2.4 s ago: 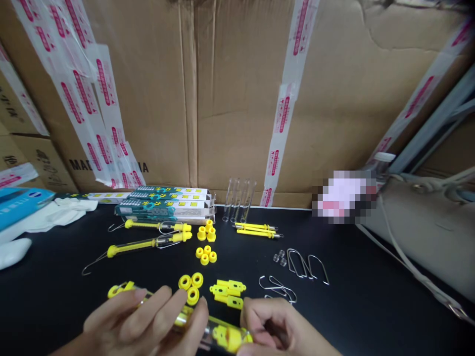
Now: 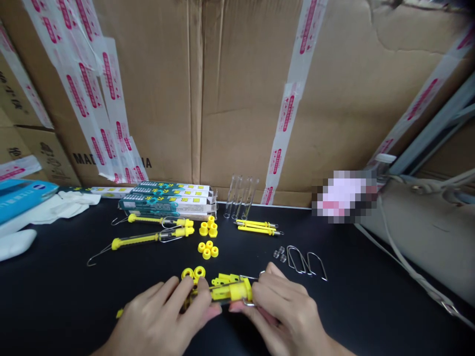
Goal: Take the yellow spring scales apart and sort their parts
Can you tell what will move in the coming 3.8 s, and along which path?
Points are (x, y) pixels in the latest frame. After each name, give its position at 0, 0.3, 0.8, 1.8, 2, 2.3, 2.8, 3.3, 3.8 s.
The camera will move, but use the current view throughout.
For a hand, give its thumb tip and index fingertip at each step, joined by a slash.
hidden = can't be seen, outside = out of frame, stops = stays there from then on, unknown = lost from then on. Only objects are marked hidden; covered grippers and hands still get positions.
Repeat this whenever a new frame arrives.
yellow scale rod with spring: (174, 301) (174, 302) (173, 303) (176, 272) stops
clear plastic scale tube: (208, 294) (209, 295) (208, 295) (194, 265) stops
yellow flanged end cap: (242, 291) (242, 292) (242, 292) (221, 256) (221, 257) stops
flat yellow slotted plate: (221, 293) (223, 294) (223, 294) (205, 263) stops
U-shaped wire handle: (254, 290) (253, 291) (254, 291) (302, 247) (299, 256) (298, 258) (300, 275) stops
U-shaped wire handle: (317, 265) (317, 265) (317, 265) (317, 265) (317, 265) (317, 265) (319, 267) (319, 263) (347, 317)
left hand: (212, 306)/(206, 288) (214, 306)/(210, 286) (214, 307)/(209, 286) (192, 272)/(188, 271) (193, 272)/(188, 271) (195, 273)/(190, 271) (193, 271)/(190, 272) (189, 268)/(188, 274) (186, 269)/(190, 273)
right hand: (239, 296)/(261, 328) (242, 295)/(260, 328) (241, 300)/(266, 333) (302, 246)/(307, 258) (299, 262)/(306, 267) (301, 255)/(300, 257) (321, 262)/(314, 257) (326, 262)/(336, 265) (325, 258)/(318, 256)

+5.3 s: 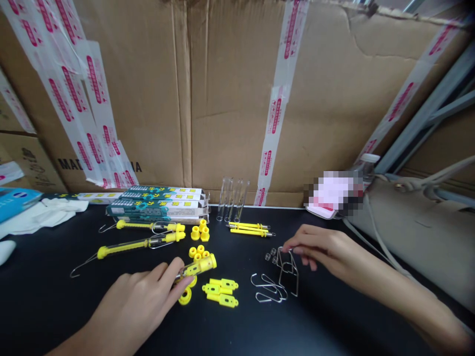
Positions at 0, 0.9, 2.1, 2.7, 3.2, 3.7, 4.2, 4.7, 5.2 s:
bunch of flat yellow slotted plates: (220, 292) (220, 292) (220, 292) (220, 292) (220, 292) (220, 292) (220, 292) (217, 281) (223, 246)
U-shaped wire handle: (289, 276) (295, 273) (288, 268) (290, 264) (302, 268) (303, 268) (297, 267) stops
tangled U-shaped wire handles: (287, 264) (288, 268) (286, 267) (289, 264) (299, 268) (300, 267) (294, 265) stops
left hand: (169, 276)/(176, 277) (173, 275)/(178, 276) (155, 281)/(179, 278) (160, 278)/(179, 277) (156, 278)/(182, 277) (166, 277)/(179, 278) (150, 280)/(181, 272) (176, 273)/(176, 273) (171, 276)/(177, 279)
right hand: (295, 244)/(283, 254) (301, 267)/(296, 268) (296, 258)/(285, 250) (293, 249)/(282, 251) (304, 253)/(289, 254) (302, 250)/(288, 253) (249, 284)/(237, 270) (233, 308)/(213, 290) (236, 257)/(221, 253)

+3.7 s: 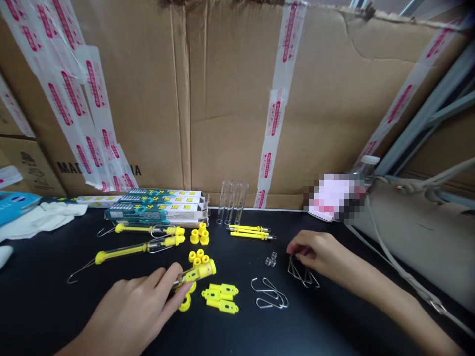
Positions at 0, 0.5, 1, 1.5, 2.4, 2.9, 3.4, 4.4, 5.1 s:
yellow scale rod with spring: (163, 286) (161, 282) (162, 283) (164, 285) (153, 267) (160, 277) (168, 295) (170, 296) (173, 301)
clear plastic scale tube: (183, 278) (181, 272) (181, 273) (182, 277) (172, 254) (179, 266) (196, 282) (196, 287) (199, 293)
yellow flanged end cap: (209, 268) (207, 262) (207, 263) (208, 268) (195, 240) (203, 256) (237, 268) (260, 234) (214, 230)
flat yellow slotted plate: (192, 275) (190, 268) (191, 270) (192, 273) (181, 249) (188, 263) (207, 278) (206, 285) (209, 290)
bunch of flat yellow slotted plates: (220, 298) (220, 298) (217, 285) (223, 250) stops
left hand: (165, 281)/(179, 283) (149, 286)/(181, 276) (175, 278)/(175, 278) (170, 281)/(177, 283) (163, 260)/(162, 261) (179, 276)/(175, 269) (185, 296)/(190, 281) (187, 296)/(190, 284) (191, 300)/(194, 288)
right hand: (303, 253)/(289, 257) (249, 290)/(237, 275) (233, 315)/(213, 296) (236, 261)/(221, 257) (182, 318)/(175, 288) (204, 294)/(216, 269) (231, 276)/(229, 263) (257, 233)/(256, 229) (214, 233)/(209, 220)

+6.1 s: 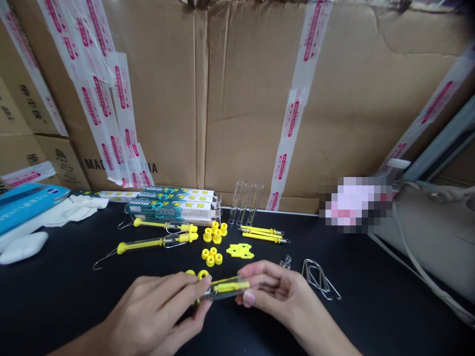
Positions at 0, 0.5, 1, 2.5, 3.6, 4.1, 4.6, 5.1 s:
yellow scale rod with spring: (191, 298) (192, 301) (193, 295) (193, 295) (193, 295) (193, 295) (208, 325) (198, 291)
clear plastic scale tube: (215, 291) (217, 293) (215, 287) (216, 288) (217, 289) (217, 288) (228, 320) (245, 280)
flat yellow slotted plate: (229, 287) (231, 290) (228, 285) (228, 287) (229, 287) (229, 287) (240, 319) (239, 282)
small clear plastic nut: (250, 285) (254, 290) (291, 249) (292, 261) (291, 260) (288, 263) stops
left hand: (202, 290)/(211, 288) (203, 292)/(207, 286) (203, 288)/(207, 286) (206, 292)/(208, 290) (206, 293)/(209, 293) (204, 291)/(208, 293) (220, 319)/(225, 309) (215, 301)/(204, 284)
right hand: (239, 299)/(239, 279) (245, 296)/(258, 298) (294, 251)/(291, 252) (294, 271)/(292, 260) (302, 265)/(282, 251) (299, 266)/(278, 256) (225, 341)/(213, 308) (260, 281)/(247, 275)

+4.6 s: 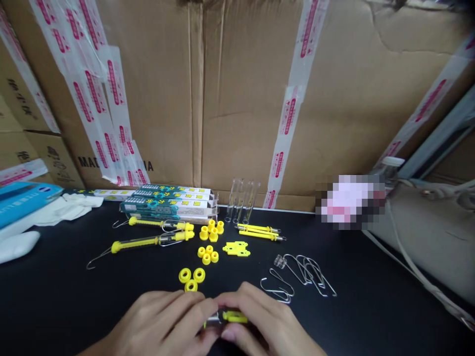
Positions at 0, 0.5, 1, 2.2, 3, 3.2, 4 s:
yellow scale rod with spring: (202, 322) (192, 289) (193, 288) (178, 260) (177, 262) (179, 265) (183, 273)
clear plastic scale tube: (222, 317) (239, 278) (246, 274) (275, 198) (262, 202) stops
flat yellow slotted plate: (234, 316) (234, 280) (240, 275) (200, 251) (201, 253) (206, 269) (209, 272)
left hand: (213, 317)/(219, 307) (209, 299)/(199, 281) (208, 294)/(198, 289) (180, 250)/(178, 276) (186, 263)/(189, 268) (189, 265)/(191, 275) (194, 273)/(193, 283)
right hand: (219, 338)/(208, 306) (255, 278)/(243, 272) (260, 273)/(255, 263) (281, 191)/(280, 186) (256, 212)/(256, 206) (256, 215)/(256, 208) (255, 219)/(256, 217)

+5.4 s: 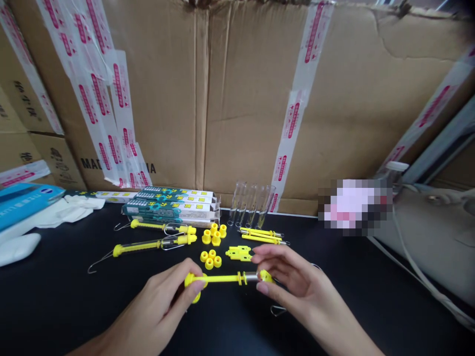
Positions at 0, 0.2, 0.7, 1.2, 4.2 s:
yellow scale rod with spring: (226, 279) (224, 279) (215, 287) (204, 300) (202, 327)
flat yellow slotted plate: (266, 277) (270, 271) (255, 281) (238, 307) hidden
left hand: (205, 278)/(199, 295) (200, 279)/(195, 296) (195, 285)/(192, 314) outside/(227, 291) (202, 318)/(203, 344)
right hand: (255, 281)/(256, 258) (262, 273)/(261, 268) (257, 284)/(246, 279) (235, 314)/(226, 315) unknown

